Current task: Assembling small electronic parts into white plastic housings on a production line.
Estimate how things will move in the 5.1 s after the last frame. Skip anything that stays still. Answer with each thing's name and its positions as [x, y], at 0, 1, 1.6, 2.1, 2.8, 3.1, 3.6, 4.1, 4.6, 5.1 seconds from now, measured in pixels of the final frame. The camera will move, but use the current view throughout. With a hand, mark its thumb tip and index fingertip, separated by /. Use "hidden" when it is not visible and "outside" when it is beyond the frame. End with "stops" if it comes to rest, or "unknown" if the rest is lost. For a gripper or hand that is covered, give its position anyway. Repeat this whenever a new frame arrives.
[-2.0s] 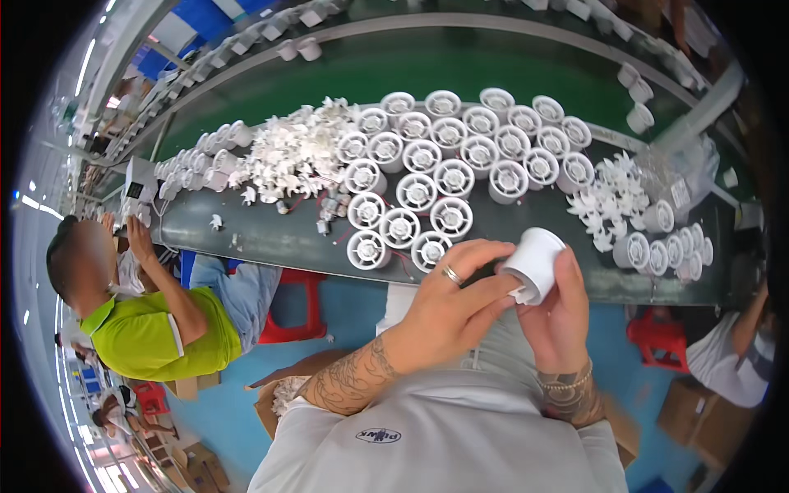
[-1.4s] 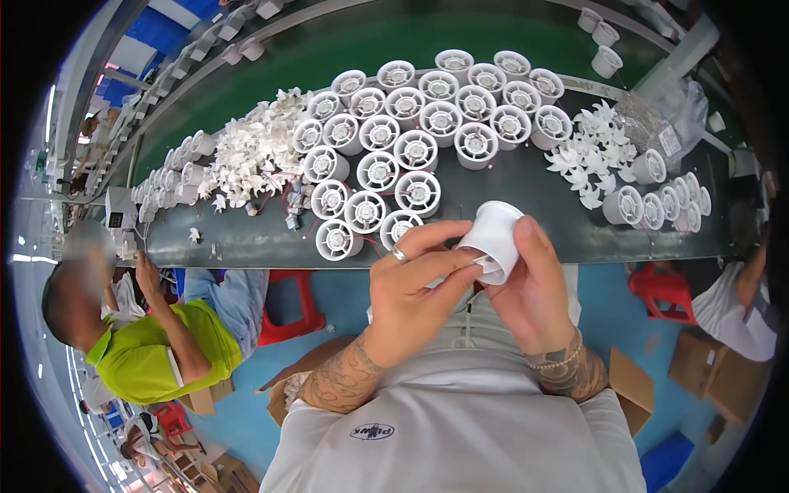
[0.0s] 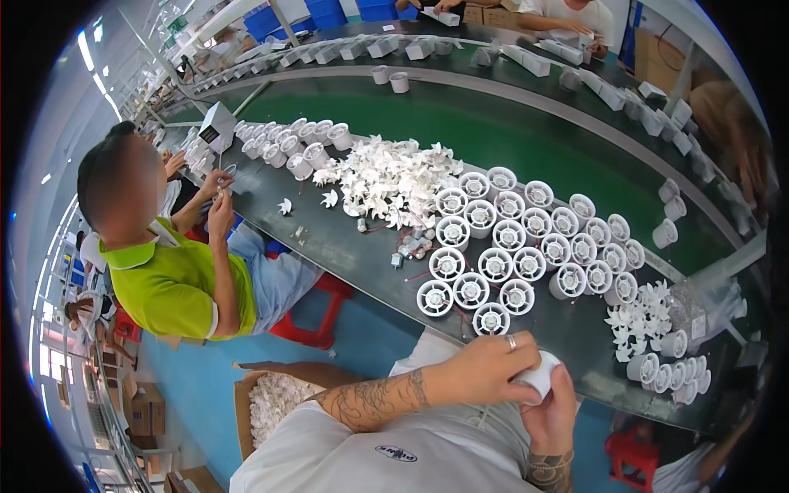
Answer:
white plastic fan housing: [539, 376] [599, 338] stops
white plastic fan housing: [664, 233] [657, 226] [545, 370] [538, 357] [544, 345] [553, 341] [556, 340] [557, 349] [563, 359] [569, 358]
small white fan impeller: hidden hidden hidden [361, 212] [440, 275] [518, 341] [536, 355] [539, 366] [543, 376] [549, 376]
left hand: [527, 390]/[530, 365] [391, 223]/[386, 209] [388, 221]/[385, 208] [371, 217]/[364, 207] [442, 280]/[442, 260] [509, 346]/[520, 335] [517, 349]/[530, 341] [527, 364]/[531, 354] [532, 375]/[527, 365] [537, 375]/[542, 364]
right hand: [563, 367]/[543, 359] [650, 231]/[660, 222] [525, 398]/[542, 369] [521, 366]/[536, 357] [535, 352]/[553, 344] [566, 342]/[566, 340] [577, 337]/[559, 318] [577, 345]/[558, 333] [583, 355]/[565, 342] [592, 354]/[571, 338]

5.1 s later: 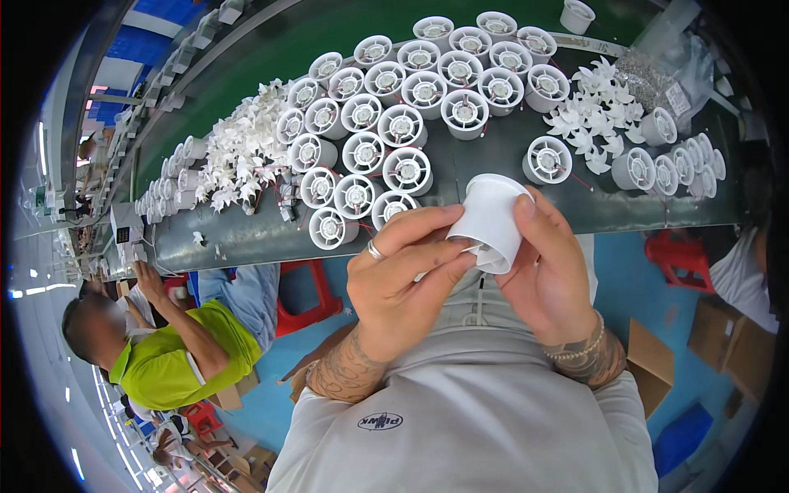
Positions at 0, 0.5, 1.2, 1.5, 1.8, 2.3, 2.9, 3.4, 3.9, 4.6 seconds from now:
white plastic fan housing: [547, 160] [547, 160] [547, 160] [547, 160] [547, 160] [547, 160] [558, 179] [661, 197] [683, 174] [683, 174]
white plastic fan housing: [491, 222] [487, 228] [473, 100] [690, 81] [724, 244] [730, 191] [735, 181] [735, 181] hidden hidden
white plastic fan housing: [576, 16] [576, 16] [576, 16] [576, 16] [576, 16] [576, 16] [576, 16] [576, 16] [576, 16] [493, 84]
white plastic fan housing: [634, 170] [634, 170] [634, 170] [634, 170] [634, 170] [634, 170] [642, 170] [689, 163] hidden hidden
white plastic fan housing: [663, 175] [663, 175] [663, 175] [663, 175] [663, 175] [663, 175] [671, 179] [712, 174] hidden hidden
left hand: [469, 260]/[463, 245] [472, 251]/[441, 252] [429, 244]/[389, 205] [271, 254]/[264, 247] [262, 236]/[260, 233] [248, 272]/[247, 269] [559, 203]/[555, 151] [644, 211]/[655, 175] [603, 293]/[622, 263] [258, 243]/[240, 233]
right hand: [532, 197]/[491, 188] [525, 212]/[494, 200] [477, 87]/[477, 75] [692, 84]/[701, 85] [727, 232]/[735, 244] [723, 200]/[731, 192] [626, 190]/[644, 165] [676, 181]/[691, 158] [728, 141]/[729, 127] [525, 85]/[509, 48]

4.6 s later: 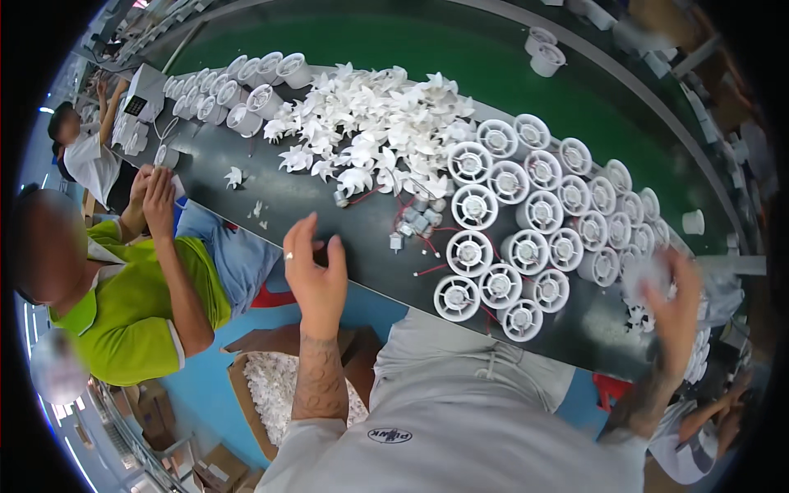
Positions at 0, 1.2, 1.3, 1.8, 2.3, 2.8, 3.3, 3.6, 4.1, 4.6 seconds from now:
white plastic fan housing: [645, 279] [615, 298] stops
white plastic fan housing: [694, 222] [697, 220] [683, 271] [583, 341] [590, 336] [593, 340] [613, 368] [601, 373] [595, 380] [594, 383]
small white fan impeller: hidden [290, 154] [282, 162] [273, 177] [524, 327] [551, 325] [607, 405] [601, 400] [595, 405] [592, 407]
left hand: [330, 238]/[317, 215] [302, 162]/[290, 151] [290, 170]/[273, 158] [283, 181]/[270, 170] [519, 331]/[533, 312] [553, 329]/[555, 322] [590, 402]/[612, 398] [588, 394]/[604, 391] [584, 400]/[593, 398] [582, 404]/[587, 398]
right hand: [650, 283]/[661, 254] [700, 222]/[709, 215] [689, 280]/[704, 265] [571, 348]/[594, 347] [576, 345]/[594, 344] [576, 347]/[593, 347] [647, 370]/[627, 348] [638, 376]/[615, 355] [633, 381]/[610, 361] [633, 384]/[608, 363]

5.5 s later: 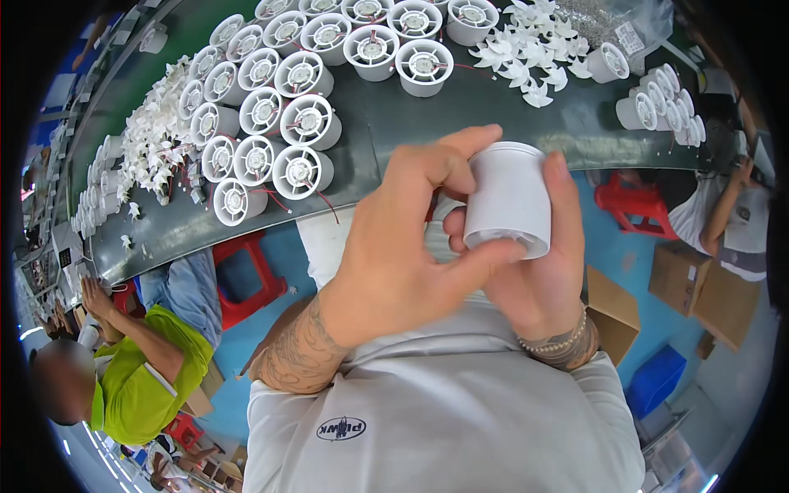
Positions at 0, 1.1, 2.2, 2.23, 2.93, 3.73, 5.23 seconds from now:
white plastic fan housing: [508, 201] [507, 197] [561, 209] [575, 200] hidden hidden [649, 117]
white plastic fan housing: hidden hidden outside outside outside outside [472, 138]
small white fan impeller: hidden hidden hidden hidden hidden [151, 179] [104, 169]
left hand: [501, 252]/[469, 188] [497, 232]/[512, 161] [510, 234]/[534, 209] [502, 235]/[526, 210] [166, 217]/[155, 209] [159, 183]/[150, 176] [131, 157]/[130, 149]
right hand: [572, 146]/[478, 154] [535, 144]/[508, 159] [575, 185]/[577, 200] [586, 180]/[592, 193] [561, 41]/[558, 10] outside [455, 156]/[478, 145]

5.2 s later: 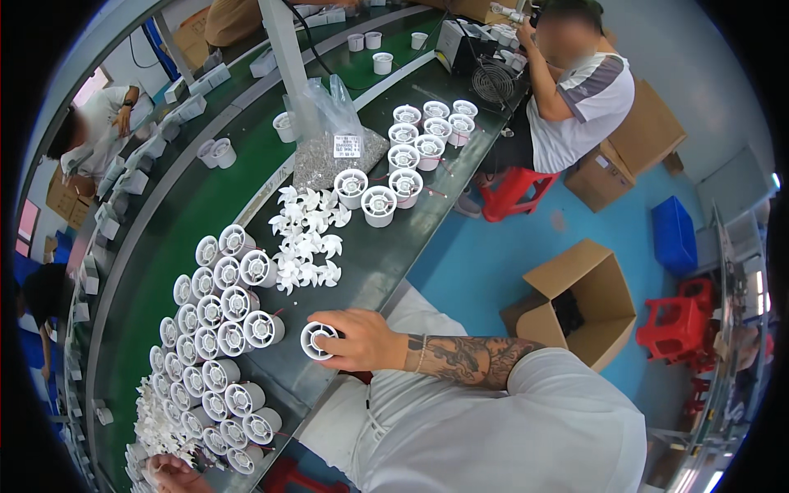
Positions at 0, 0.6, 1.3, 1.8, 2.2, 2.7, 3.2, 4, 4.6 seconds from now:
white plastic fan housing: [320, 341] [308, 362] [313, 380] [320, 391] [333, 380] [436, 224] hidden hidden hidden
white plastic fan housing: [286, 126] [286, 126] [286, 126] [286, 126] [286, 126] [286, 126] [286, 126] [243, 157] [220, 173]
small white fan impeller: [155, 472] [313, 395] [318, 405] [328, 402] [335, 400] hidden hidden hidden hidden
left hand: [167, 461]/[162, 456] [308, 407]/[295, 392] [318, 412]/[305, 404] [322, 416]/[310, 429] [339, 407]/[309, 414] [346, 423]/[324, 408] outside [192, 482]/[185, 486] [191, 482]/[193, 490]
right hand: [324, 357]/[326, 343] [317, 328]/[298, 337] [315, 351]/[301, 359] [322, 375]/[331, 382] [332, 344]/[313, 366] [422, 236]/[432, 222] [447, 177]/[434, 148] [233, 161]/[231, 147] [215, 183]/[218, 174]

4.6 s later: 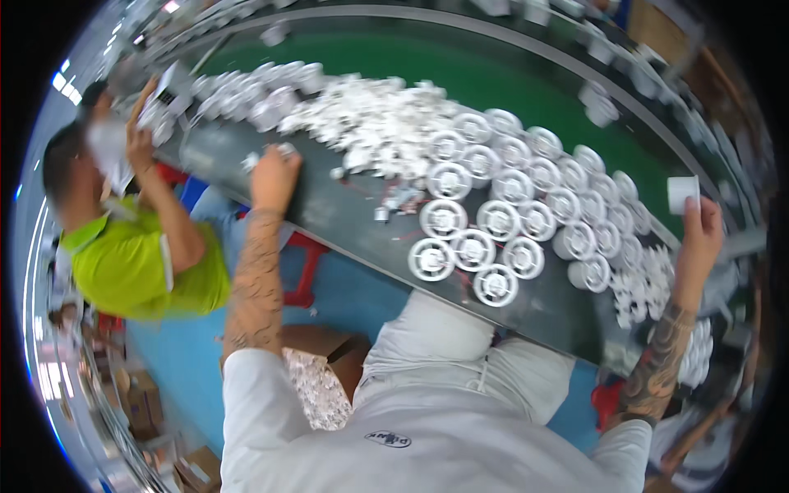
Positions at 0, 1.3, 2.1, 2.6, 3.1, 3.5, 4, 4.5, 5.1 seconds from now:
white plastic fan housing: [683, 195] [571, 341] [587, 349] [660, 395] [704, 367] hidden hidden hidden hidden
white plastic fan housing: hidden hidden [691, 231] [691, 231] [691, 231] [684, 221] [676, 237] [596, 332] [594, 325]
small white fan impeller: [285, 150] [573, 365] [580, 366] hidden hidden hidden hidden hidden hidden
small white fan impeller: hidden hidden hidden hidden hidden hidden hidden [323, 145] [367, 147]
left hand: [290, 156]/[277, 159] [554, 364]/[568, 355] [568, 364]/[566, 347] [536, 384]/[562, 361] [362, 222]/[356, 208] [370, 194]/[353, 169] [352, 174]/[339, 153] [335, 154]/[320, 134] [376, 159]/[373, 130]
right hand: [685, 201]/[687, 199] [617, 344]/[590, 320] [626, 350]/[597, 323] [658, 392]/[663, 395] [687, 381]/[701, 368] [680, 213]/[690, 215] [668, 241]/[681, 235] [572, 339]/[596, 332] [571, 329]/[593, 326]

